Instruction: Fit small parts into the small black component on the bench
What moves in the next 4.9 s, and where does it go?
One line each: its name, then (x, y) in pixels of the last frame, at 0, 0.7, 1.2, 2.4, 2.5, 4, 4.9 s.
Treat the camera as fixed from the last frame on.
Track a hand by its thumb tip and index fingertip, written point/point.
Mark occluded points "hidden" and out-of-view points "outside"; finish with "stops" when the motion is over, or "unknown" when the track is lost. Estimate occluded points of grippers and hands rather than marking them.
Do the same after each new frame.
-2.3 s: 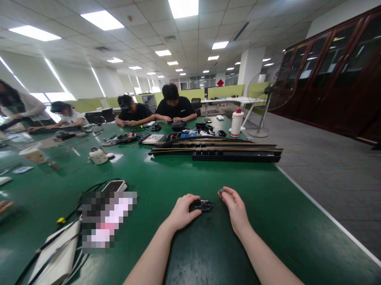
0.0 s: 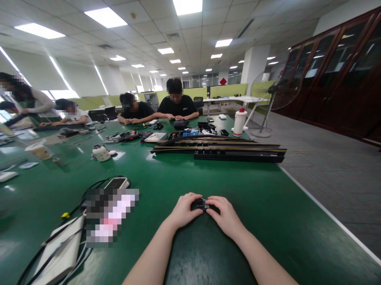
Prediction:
small silver metal part: (205, 203) (205, 201) (205, 201) (205, 200) (205, 200) (205, 204) (217, 194)
left hand: (201, 212)/(203, 198) (199, 207)/(202, 194) (198, 205)/(202, 194) (199, 207)/(202, 194) (199, 206)/(202, 194) (202, 214)/(202, 197) (202, 207)/(203, 198)
right hand: (208, 209)/(204, 203) (211, 209)/(207, 196) (212, 208)/(209, 196) (213, 207)/(208, 200) (213, 208)/(208, 200) (208, 212)/(204, 206) (216, 196)/(216, 191)

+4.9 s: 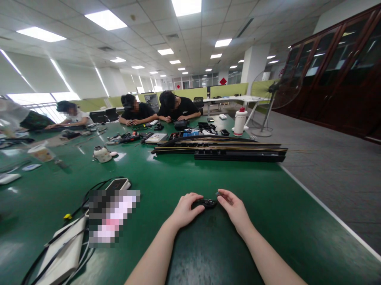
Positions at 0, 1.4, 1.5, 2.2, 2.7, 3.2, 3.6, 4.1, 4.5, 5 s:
small silver metal part: (218, 194) (235, 186) (235, 186) (232, 187) (218, 194) (207, 202) stops
right hand: (217, 197)/(217, 191) (237, 187)/(238, 185) (238, 186)/(238, 185) (234, 187)/(234, 186) (218, 197)/(220, 191) (210, 210)/(206, 205) (210, 212)/(206, 206) (213, 212)/(209, 198) (213, 209)/(210, 198) (214, 209)/(210, 199)

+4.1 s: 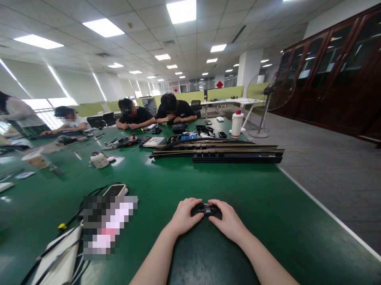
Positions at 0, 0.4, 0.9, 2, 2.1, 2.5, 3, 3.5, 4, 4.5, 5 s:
small silver metal part: (207, 207) (208, 206) (208, 206) (206, 206) (206, 206) (206, 207) (211, 204) (215, 200) (221, 196) (223, 195) (225, 194)
right hand: (212, 217)/(207, 202) (212, 213)/(209, 202) (213, 213)/(209, 204) (214, 212)/(207, 204) (209, 213)/(206, 205) (210, 217)/(206, 210) (213, 208)/(211, 203) (215, 203)/(215, 198) (221, 198)/(221, 193) (223, 196)/(224, 191) (226, 195)/(226, 190)

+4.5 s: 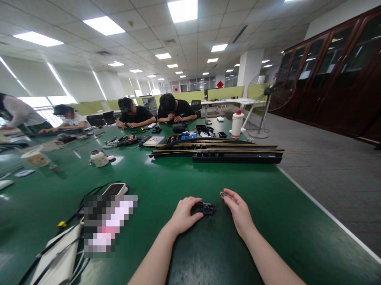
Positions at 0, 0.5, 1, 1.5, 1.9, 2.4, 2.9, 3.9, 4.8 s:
small silver metal part: (223, 194) (224, 193) (227, 192) (226, 191) (213, 200) (206, 205) stops
right hand: (223, 195)/(224, 190) (226, 194)/(226, 189) (228, 194)/(227, 189) (225, 194)/(227, 189) (213, 203)/(213, 198) (208, 215)/(203, 209) (211, 215)/(207, 200) stops

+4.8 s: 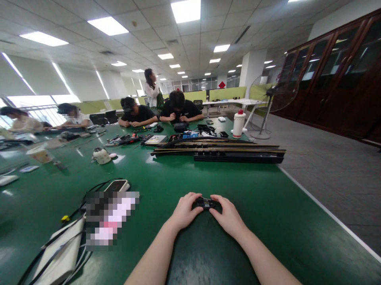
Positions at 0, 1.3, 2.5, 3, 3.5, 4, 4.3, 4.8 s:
small silver metal part: (208, 201) (205, 201) (217, 194) (222, 189) (231, 187) (230, 187) (220, 190) (206, 200)
right hand: (213, 210)/(210, 198) (207, 210)/(205, 203) (215, 196)/(217, 193) (221, 190)/(224, 188) (231, 186)/(233, 186) (229, 187)/(232, 186) (219, 192)/(221, 189) (209, 206)/(206, 201)

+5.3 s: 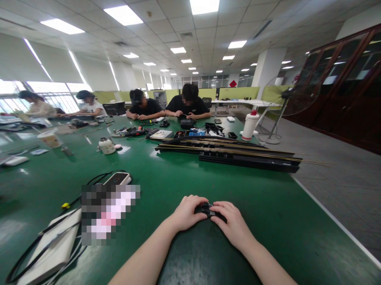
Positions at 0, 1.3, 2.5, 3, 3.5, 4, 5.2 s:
right hand: (213, 216)/(209, 210) (216, 217)/(212, 202) (217, 216)/(213, 203) unknown

